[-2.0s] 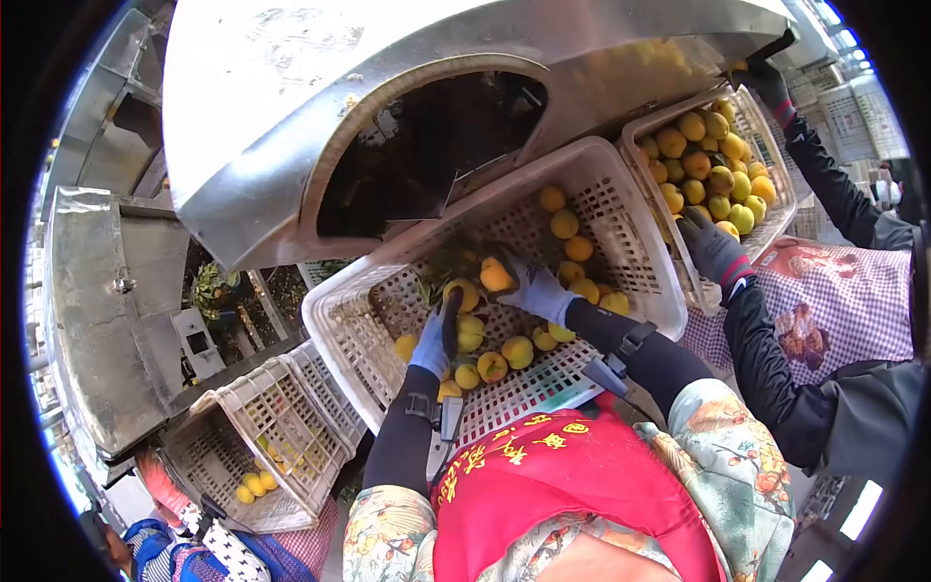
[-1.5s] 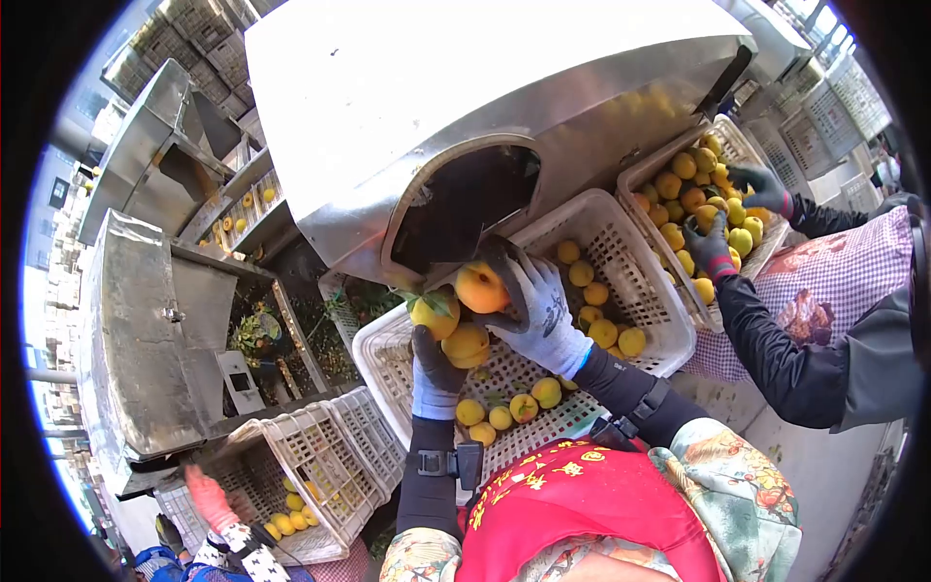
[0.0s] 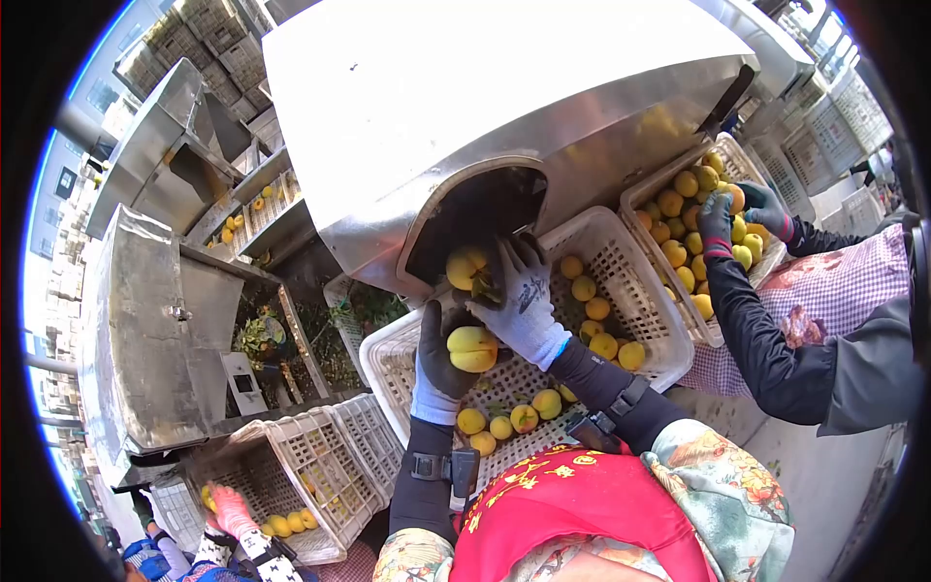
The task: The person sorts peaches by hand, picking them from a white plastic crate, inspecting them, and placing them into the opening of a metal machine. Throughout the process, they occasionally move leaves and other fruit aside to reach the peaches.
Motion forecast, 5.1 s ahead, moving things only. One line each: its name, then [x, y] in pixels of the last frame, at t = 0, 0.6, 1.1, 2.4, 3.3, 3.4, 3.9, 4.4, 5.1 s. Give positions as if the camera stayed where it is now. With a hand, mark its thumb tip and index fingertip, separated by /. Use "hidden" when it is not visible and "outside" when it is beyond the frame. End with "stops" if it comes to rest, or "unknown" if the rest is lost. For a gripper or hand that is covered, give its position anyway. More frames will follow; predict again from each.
yellow peach: hidden hidden hidden hidden [511, 328] [511, 335] [465, 254] hidden hidden
yellow peach: hidden hidden hidden [489, 384] [501, 371] [493, 377] [456, 354] [455, 324] hidden
left hand: [429, 312]/[468, 298] [429, 315]/[467, 298] [548, 416]/[535, 390] [495, 385]/[483, 372] [499, 338]/[498, 317] [498, 347]/[495, 316] [456, 344]/[432, 311] [414, 319]/[449, 297] [506, 426]/[510, 388]
right hand: [464, 299]/[489, 233] [466, 369]/[469, 290] [447, 256]/[459, 202] [546, 358]/[550, 344] [519, 358]/[516, 303] [519, 363]/[513, 303] [463, 287]/[483, 224] [467, 363]/[463, 275] [472, 308]/[476, 261]

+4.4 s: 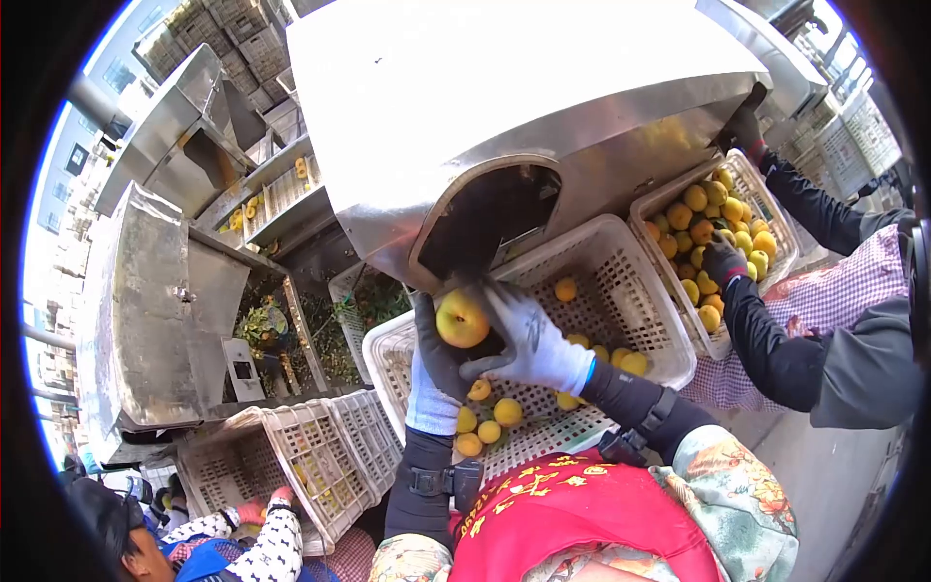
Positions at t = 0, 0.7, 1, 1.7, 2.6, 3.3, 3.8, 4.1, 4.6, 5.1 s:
orange blushed peach: [566, 290] [566, 290] [566, 290] [513, 318] hidden hidden hidden hidden hidden hidden
large yellow-red peach: hidden hidden hidden [467, 319] [444, 318] [482, 309] [475, 249] [472, 252] hidden hidden
golden peach: hidden [510, 413] [507, 393] [499, 359] [466, 367] [482, 366] [498, 332] [486, 344] [460, 316] [466, 245]
left hand: [422, 312]/[458, 293] [505, 429]/[511, 391] [507, 415]/[503, 380] [456, 329]/[482, 310] [408, 322]/[464, 317] [437, 305]/[484, 299] [476, 293]/[481, 277] [472, 307]/[472, 284] [441, 324]/[459, 300] [488, 346]/[486, 334]
right hand: [473, 359]/[474, 270] [480, 305]/[487, 259] [560, 289]/[580, 266] [540, 329]/[529, 285] [462, 240]/[486, 191] [478, 344]/[490, 259] [477, 278]/[500, 221] [461, 283]/[496, 211] [465, 308]/[482, 242] [459, 270]/[475, 205]

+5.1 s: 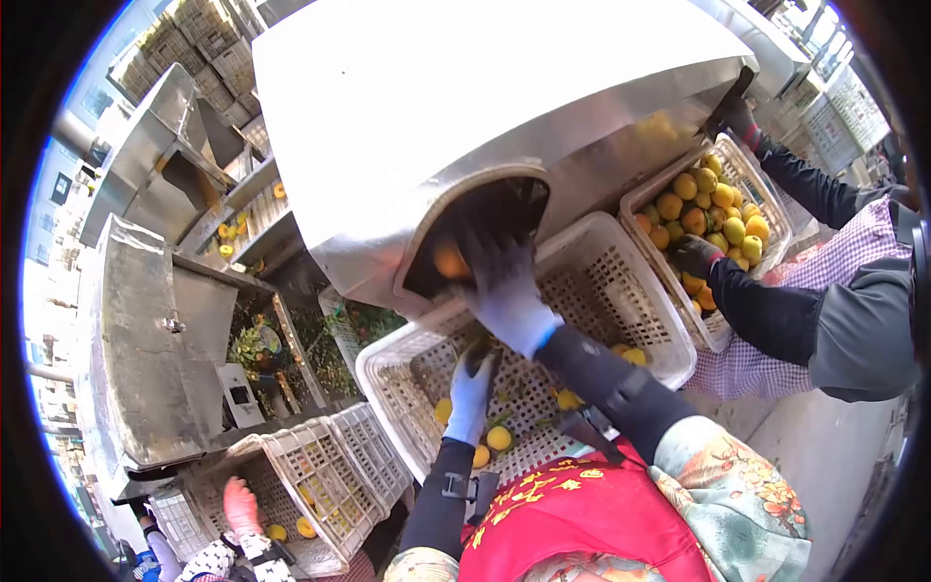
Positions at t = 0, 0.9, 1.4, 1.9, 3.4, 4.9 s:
yellow creased peach: hidden [523, 338] [476, 275] hidden hidden hidden
orange blushed peach: hidden [512, 377] [471, 354] [453, 336] hidden hidden
golden peach: hidden hidden hidden hidden [516, 386] [455, 347]
left hand: [483, 357]/[481, 343] [511, 353]/[515, 343] [485, 349]/[465, 316] [465, 346]/[467, 319] [486, 352]/[515, 350] [433, 331]/[463, 315]
right hand: [447, 286]/[459, 217] [530, 370]/[518, 311] [470, 305]/[489, 237] [462, 360]/[458, 293] [530, 362]/[518, 334] [471, 387]/[464, 313]

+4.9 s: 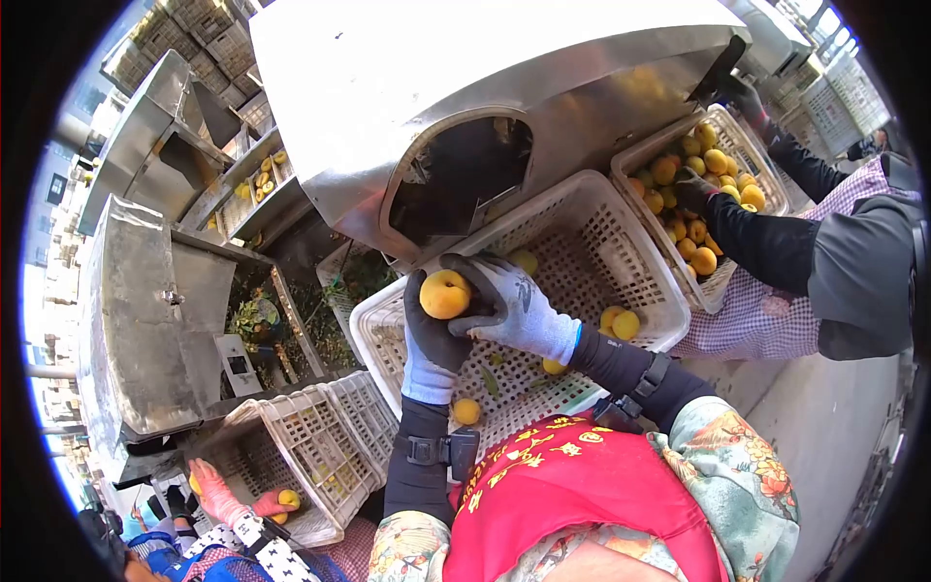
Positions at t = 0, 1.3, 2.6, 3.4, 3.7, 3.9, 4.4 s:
yellow peach: [521, 263] [502, 278] hidden hidden hidden hidden hidden
orange-yellow peach: [465, 412] [497, 334] [452, 289] [435, 163] stops
yellow peach: hidden [437, 318] hidden [417, 322] [470, 327] [473, 312] [450, 306]
orange-yellow peach: hidden [526, 302] hidden hidden [517, 306] [508, 314] [497, 306]
left hand: [422, 279]/[452, 264] [470, 318]/[493, 316] [437, 291]/[449, 264] [455, 326]/[420, 311] [468, 320]/[464, 318] [453, 306]/[490, 296] [418, 301]/[470, 280]
right hand: [460, 334]/[452, 258] [510, 282]/[507, 258] [459, 327]/[462, 246] [476, 258]/[470, 211] [518, 317]/[519, 287] [507, 296]/[502, 297] [493, 341]/[500, 274]

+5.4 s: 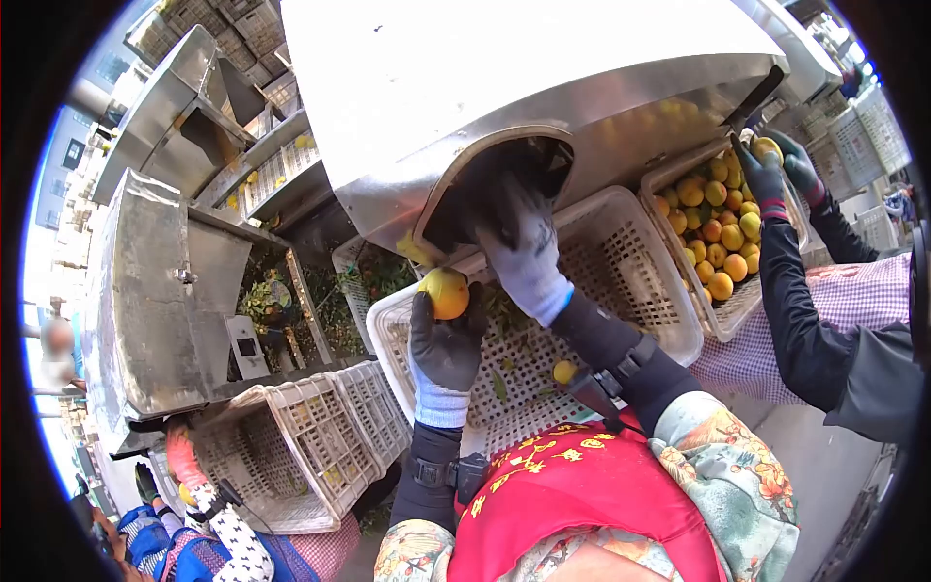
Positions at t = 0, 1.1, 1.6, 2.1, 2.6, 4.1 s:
orange-yellow peach: hidden hidden [547, 291] [497, 277] [461, 179] hidden
golden peach: [564, 372] [563, 371] [508, 317] [452, 300] [453, 286] hidden
left hand: [414, 301]/[440, 279] [558, 370]/[555, 342] [507, 310]/[524, 307] [427, 313]/[462, 276] [422, 289]/[450, 271] [567, 346]/[571, 357]
right hand: [466, 239]/[488, 180] [538, 252]/[535, 207] [555, 301]/[548, 281] [491, 307]/[507, 235] [455, 198]/[476, 150] [595, 349]/[606, 348]

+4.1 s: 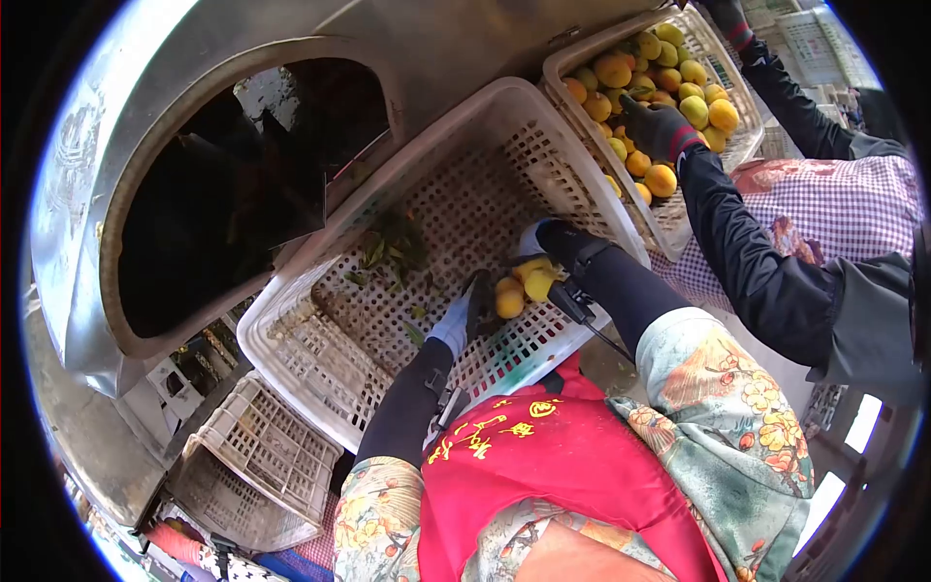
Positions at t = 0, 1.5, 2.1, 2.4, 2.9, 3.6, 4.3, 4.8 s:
pale yellow creased peach: hidden hidden [345, 383] [342, 390] [286, 232] hidden hidden hidden
orange-yellow peach: hidden [368, 369] [362, 386] [352, 386] [305, 368] [305, 328] [305, 300] [240, 170]
yellow peach with red blush: hidden [337, 313] [337, 313] [337, 313] [337, 313] hidden hidden [355, 280]
left hand: [481, 279]/[489, 285] [342, 351]/[348, 345] [311, 352]/[353, 316] [307, 365]/[335, 306] [259, 355]/[284, 305] [263, 348]/[281, 300] [277, 315]/[308, 275] [337, 280]/[328, 276]
right hand: [515, 273]/[529, 265] [371, 350]/[349, 328] [376, 408]/[325, 327] [365, 418]/[316, 341] [286, 266]/[296, 160] [334, 378]/[292, 303] [332, 353]/[295, 266] [257, 204]/[244, 130]

